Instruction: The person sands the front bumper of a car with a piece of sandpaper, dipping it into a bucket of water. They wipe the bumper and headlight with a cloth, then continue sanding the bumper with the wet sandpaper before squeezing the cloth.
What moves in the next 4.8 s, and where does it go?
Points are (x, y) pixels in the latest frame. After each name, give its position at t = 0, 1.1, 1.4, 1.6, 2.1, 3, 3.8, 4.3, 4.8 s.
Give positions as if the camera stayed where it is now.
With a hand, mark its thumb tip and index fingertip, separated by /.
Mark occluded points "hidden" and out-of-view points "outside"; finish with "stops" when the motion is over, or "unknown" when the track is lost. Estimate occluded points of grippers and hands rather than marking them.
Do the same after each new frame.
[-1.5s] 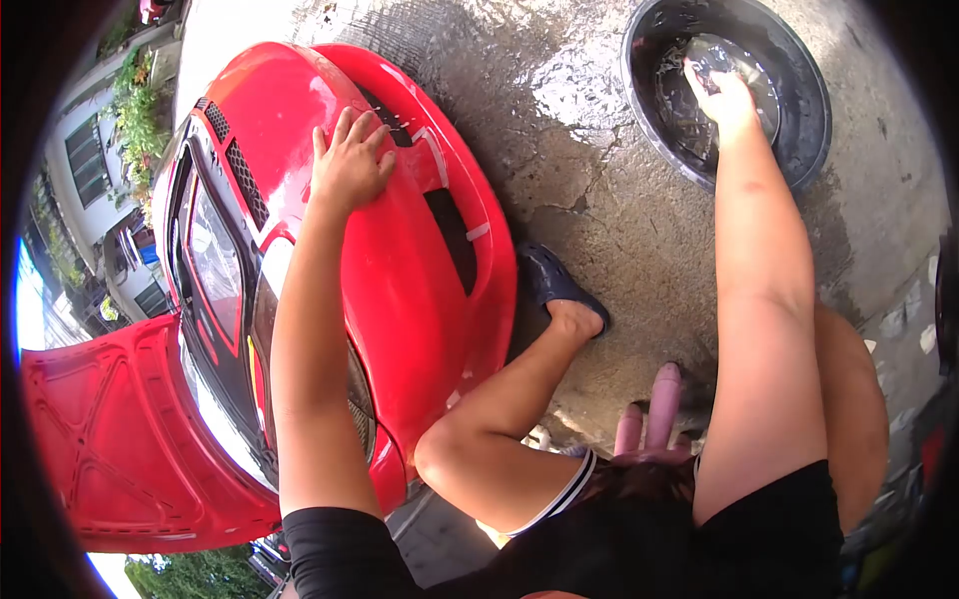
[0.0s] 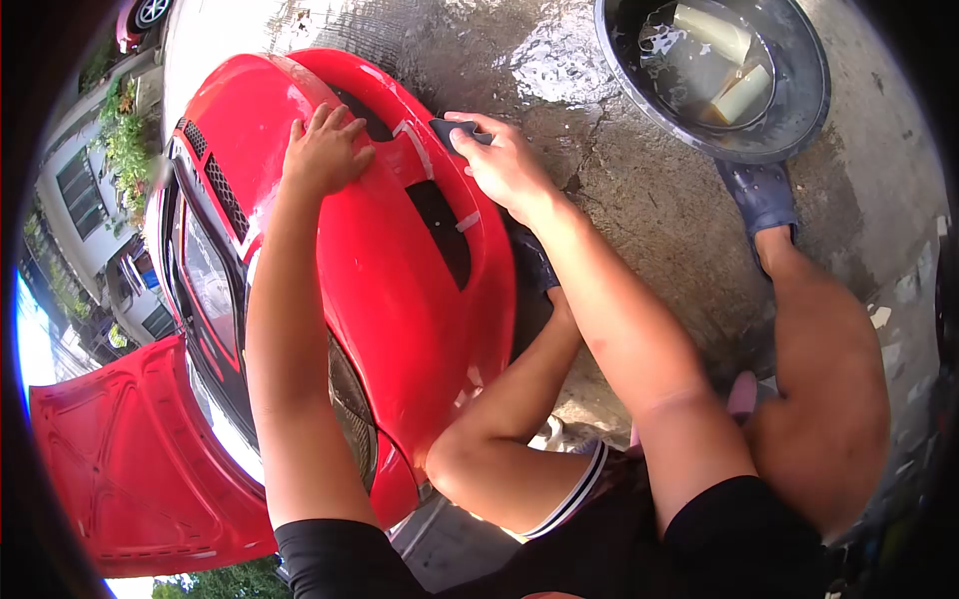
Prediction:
black sandpaper with sanding pad: (454, 135) (433, 278) (426, 303) (430, 342) (419, 330) (427, 312) (483, 186) (413, 272) (405, 312)
left hand: (367, 149)/(355, 118) (405, 373)/(363, 324) (351, 281)/(301, 238) (348, 259)/(297, 217) (348, 258)/(296, 215) unknown
right hand: (451, 128)/(447, 117) (431, 310)/(428, 261) (430, 352)/(418, 300) (437, 383)/(418, 339) (418, 376)/(408, 316) (424, 369)/(423, 308) (474, 198)/(484, 163) (413, 319)/(408, 258) (411, 352)/(401, 299)

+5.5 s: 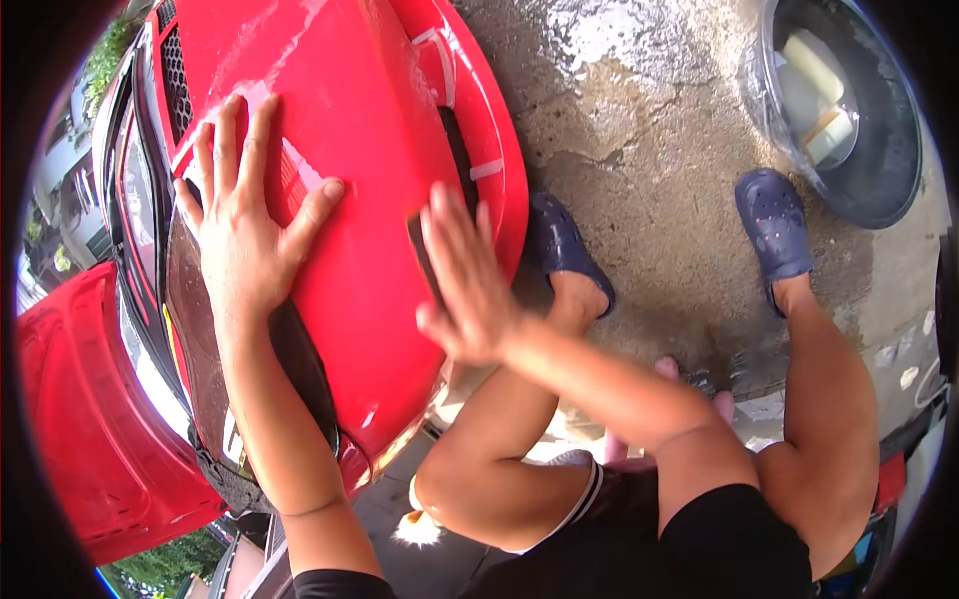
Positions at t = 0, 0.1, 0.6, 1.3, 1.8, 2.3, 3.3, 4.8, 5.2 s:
black sandpaper with sanding pad: (427, 258) (393, 91) (419, 297) (345, 261) (322, 240) (284, 150) (333, 347) (393, 373) (360, 277)
left hand: (339, 183)/(270, 94) (341, 188)/(273, 99) (326, 169)/(272, 94) (263, 141)/(211, 107) (216, 247)/(184, 196) (228, 236)/(175, 195) (217, 252)/(165, 201) (232, 209)/(175, 169) (236, 208)/(178, 167)
right hand: (414, 314)/(430, 211) (376, 138)/(404, 57) (418, 355)/(414, 271) (363, 333)/(336, 243) (339, 292)/(303, 210) (287, 194)/(281, 111) (351, 382)/(320, 319) (396, 418)/(374, 364) (366, 328)/(354, 245)

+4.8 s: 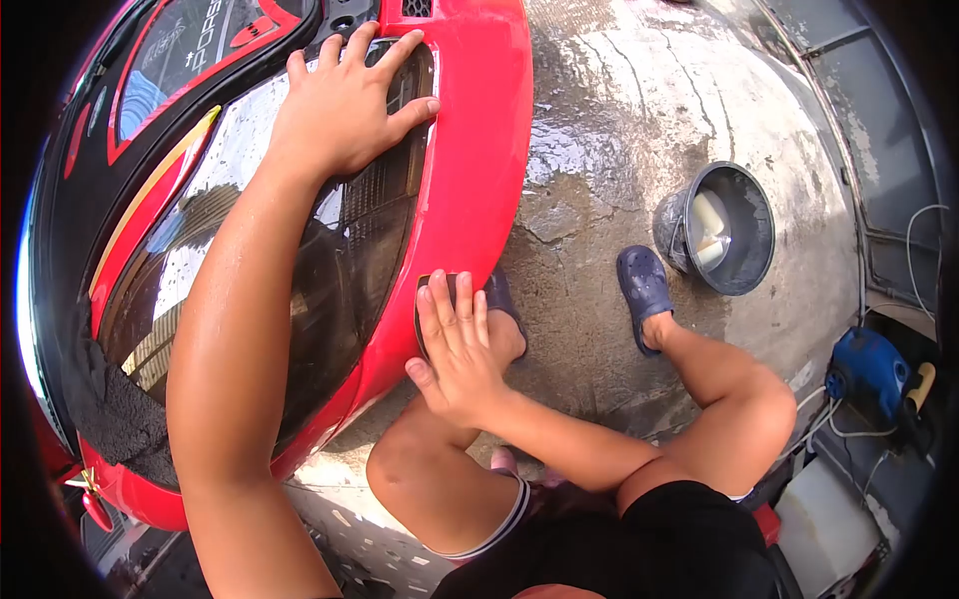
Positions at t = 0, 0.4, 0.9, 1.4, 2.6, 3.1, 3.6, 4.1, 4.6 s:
black sandpaper with sanding pad: (436, 310) (486, 211) (470, 125) (459, 99) (684, 296) (638, 294) (594, 293) (578, 311) (557, 313)
left hand: (423, 97)/(409, 28) (423, 100)/(411, 31) (417, 84)/(410, 28) (414, 84)/(410, 27) (466, 288)/(441, 209) (864, 357)/(867, 328) unknown
right hand: (406, 366)/(424, 295) (459, 251)/(492, 189) (447, 158)/(468, 97) (436, 131)/(455, 72) (681, 317)/(670, 264) (646, 316)/(611, 276) (608, 311)/(575, 267) (587, 327)/(557, 285) (568, 330)/(539, 289)

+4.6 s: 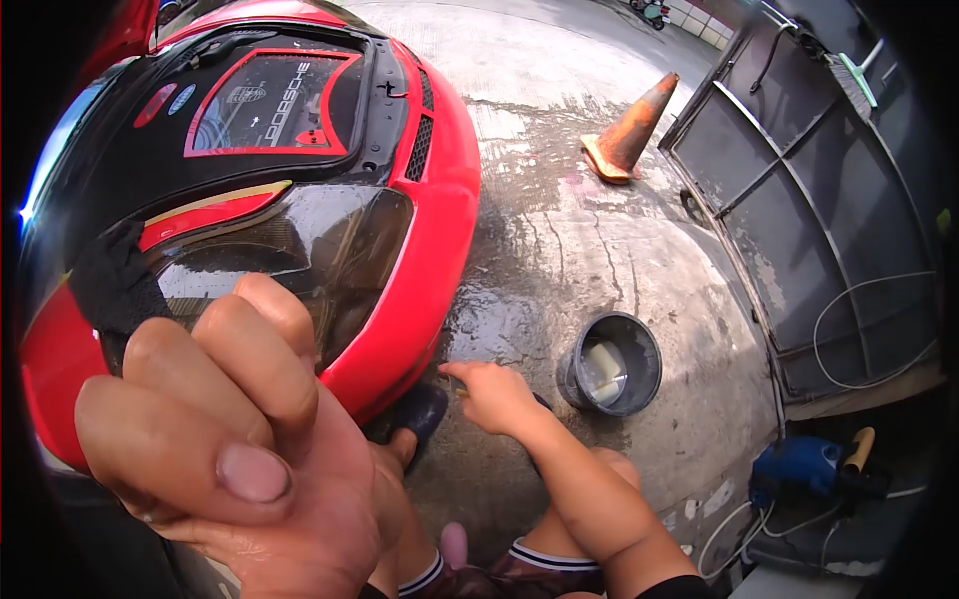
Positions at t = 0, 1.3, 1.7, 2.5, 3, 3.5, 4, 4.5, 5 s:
black sandpaper with sanding pad: (456, 385) (536, 332) (520, 340) (502, 347) (566, 328) (539, 343) (539, 333) (522, 330) (491, 333)
dark grey cloth: (114, 282) (114, 282) (114, 282) (114, 282) (114, 282) (142, 313) (186, 293) (250, 273) (368, 246)
left hand: outside/(201, 444) (616, 464)/(621, 472) (622, 466)/(627, 473) (629, 468)/(635, 471) (511, 413)/(499, 391) (175, 275)/(120, 248) (236, 268)/(191, 228) (259, 191)/(212, 210) (388, 247)/(368, 224)
right hand: (462, 397)/(446, 367) (553, 352)/(549, 325) (536, 354)/(534, 332) (524, 369)/(516, 345) (581, 333)/(570, 297) (549, 351)/(538, 324) (554, 338)/(548, 317) (539, 339)/(534, 318) (508, 342)/(504, 322)

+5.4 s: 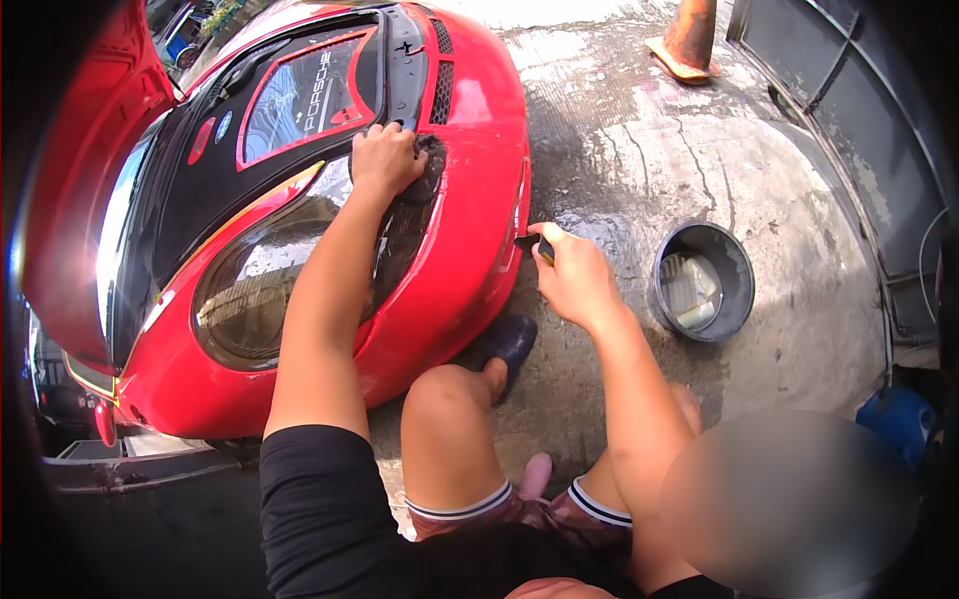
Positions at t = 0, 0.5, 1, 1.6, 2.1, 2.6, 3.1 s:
black sandpaper with sanding pad: (535, 244) (524, 255) (549, 241) (775, 286) (688, 372) stops
dark grey cloth: (412, 168) (353, 242) (351, 191) (307, 463) (263, 504) (234, 525) (542, 384)
left hand: (422, 155)/(404, 145) (396, 255)/(370, 232) (380, 193)/(362, 191) (224, 457)/(240, 452) (177, 474)/(195, 471) unknown
right hand: (541, 258)/(537, 234) (527, 266)/(525, 244) (563, 232)/(561, 215) (792, 263)/(779, 262) (755, 270)/(785, 262) (416, 430)/(457, 341) (547, 371)/(564, 320)

